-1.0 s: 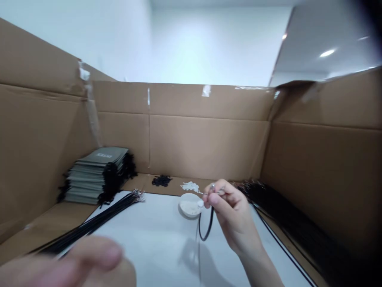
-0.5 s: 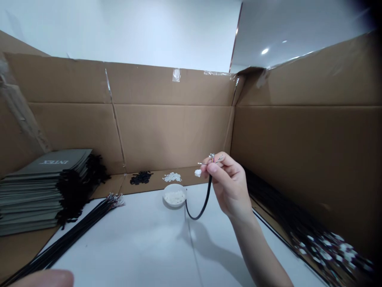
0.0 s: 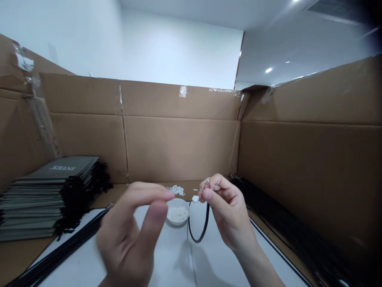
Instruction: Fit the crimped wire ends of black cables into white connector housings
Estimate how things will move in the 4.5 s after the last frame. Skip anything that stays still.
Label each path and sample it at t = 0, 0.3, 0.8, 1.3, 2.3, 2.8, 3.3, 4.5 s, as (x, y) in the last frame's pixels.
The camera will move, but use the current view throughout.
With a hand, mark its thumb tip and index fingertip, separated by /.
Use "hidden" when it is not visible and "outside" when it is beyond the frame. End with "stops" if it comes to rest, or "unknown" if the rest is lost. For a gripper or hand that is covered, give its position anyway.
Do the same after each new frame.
black cable with crimped wire ends: (205, 230) (202, 221) (194, 222) (193, 222) (192, 225) (188, 226) (187, 227) (186, 221)
small white connector housing: (195, 199) (192, 197) (184, 195) (184, 195) (185, 199) (183, 198) (183, 198) (178, 189)
left hand: (149, 195)/(158, 196) (194, 196)/(192, 198) (187, 193)/(185, 196) (186, 193)/(186, 197) (186, 196)/(184, 201) (186, 197)/(181, 199) (186, 199)/(181, 200) (179, 188)/(180, 188)
right hand: (202, 188)/(209, 194) (198, 189)/(204, 194) (191, 196)/(202, 202) (192, 196)/(202, 201) (193, 201)/(204, 210) (189, 201)/(198, 210) (189, 201)/(197, 210) (184, 192)/(189, 197)

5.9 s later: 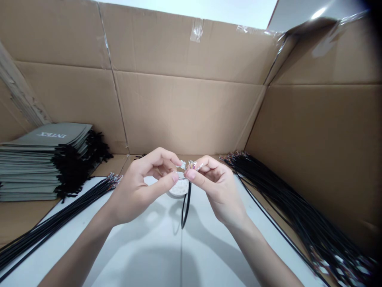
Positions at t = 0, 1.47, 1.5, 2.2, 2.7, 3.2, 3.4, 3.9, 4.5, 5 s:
small white connector housing: (183, 165) hidden hidden (181, 168) hidden hidden hidden (181, 169) (184, 179) (185, 173)
left hand: (178, 173)/(180, 168) (171, 183)/(183, 185) (172, 183)/(183, 185) (180, 171)/(183, 169) (177, 169)/(180, 173) (180, 174)/(181, 179) (181, 175)/(184, 179) (182, 172)/(182, 184) (186, 177)/(183, 192) (189, 172)/(189, 175)
right hand: (186, 171)/(193, 174) (184, 178)/(180, 180) (185, 178)/(181, 180) (185, 168)/(185, 173) (185, 166)/(186, 172) (186, 171)/(190, 161) (187, 166)/(193, 156) (186, 177)/(200, 151) (192, 185)/(210, 158) (194, 169)/(209, 155)

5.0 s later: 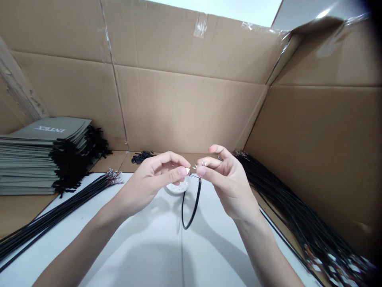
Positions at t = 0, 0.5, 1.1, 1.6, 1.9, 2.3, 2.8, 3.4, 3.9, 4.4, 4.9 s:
black cable with crimped wire ends: (196, 206) (191, 206) (192, 206) (191, 206) (192, 208) (192, 205) (191, 205) (188, 202) (192, 204) (197, 207) (199, 207)
small white connector housing: (187, 171) (188, 168) (186, 166) (185, 171) (186, 173) (189, 170) (187, 166) (185, 162) (180, 165) (177, 171) (178, 171)
left hand: (191, 169)/(190, 173) (192, 166)/(178, 159) (190, 164)/(171, 155) (187, 169)/(177, 158) (189, 175)/(176, 158) (191, 168)/(182, 162) (184, 173)/(194, 178) (179, 167)/(186, 178) (179, 168)/(182, 154) (176, 172)/(187, 165) (175, 176)/(191, 169)
right hand: (196, 167)/(211, 153) (192, 169)/(210, 160) (194, 166)/(220, 161) (194, 173)/(222, 169) (195, 176)/(222, 175) (194, 171)/(228, 171) (191, 175)/(211, 159) (189, 162)/(188, 166) (189, 164)/(189, 171) (184, 170)/(186, 174) (185, 169)/(186, 174)

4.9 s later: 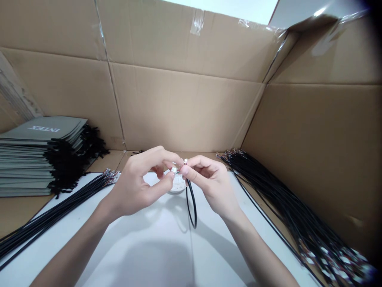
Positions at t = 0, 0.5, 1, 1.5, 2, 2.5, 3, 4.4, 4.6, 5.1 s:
small white connector housing: (174, 170) (177, 168) (183, 167) (184, 169) (180, 173) (179, 174) (179, 171) hidden hidden (180, 164)
left hand: (171, 174)/(186, 168) (177, 171)/(180, 171) (185, 168)/(173, 157) (185, 170)/(176, 159) (185, 175)/(171, 162) (182, 176)/(173, 163) (178, 170)/(182, 177) (175, 168)/(191, 167) (174, 171)/(194, 173) (181, 168)/(184, 162)
right hand: (181, 167)/(182, 173) (186, 164)/(185, 168) (189, 167)/(193, 174) (190, 169)/(195, 175) (188, 173)/(191, 179) (183, 175)/(185, 180) (185, 171)/(185, 175) (184, 170)/(186, 166) (184, 171)/(185, 167) (186, 168)/(185, 168)

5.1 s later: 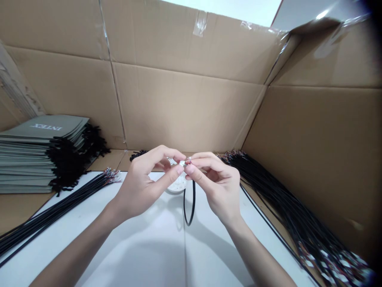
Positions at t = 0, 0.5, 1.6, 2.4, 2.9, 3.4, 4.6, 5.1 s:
black cable with crimped wire ends: (193, 203) (193, 204) (199, 207) (196, 204) (199, 210) (202, 213) (196, 205) (194, 203)
small white connector housing: (181, 164) hidden hidden (184, 171) (187, 173) (189, 176) (185, 169) (182, 166)
left hand: (182, 168)/(185, 162) (177, 170)/(196, 172) (175, 174)/(195, 171) (182, 173)/(189, 171) (189, 178)/(189, 173) (191, 182)/(190, 176) (184, 172)/(189, 167) (176, 170)/(190, 165)
right hand: (187, 168)/(186, 168) (188, 168)/(187, 166) (189, 170)/(187, 173) (192, 167)/(192, 172) (196, 175)/(196, 179) (199, 176)/(198, 184) (192, 169)/(190, 172) (189, 166)/(190, 171)

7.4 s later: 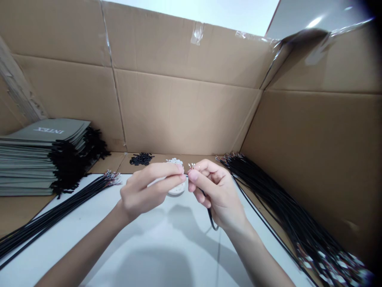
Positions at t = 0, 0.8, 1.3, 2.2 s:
black cable with crimped wire ends: (211, 215) (205, 203) (198, 191) (198, 193)
left hand: (174, 179)/(187, 183) (180, 172)/(182, 164) (173, 174)/(189, 170) (167, 173)/(185, 174)
right hand: (187, 171)/(189, 179) (191, 168)/(188, 172) (184, 170)/(184, 178) (180, 173)/(181, 175)

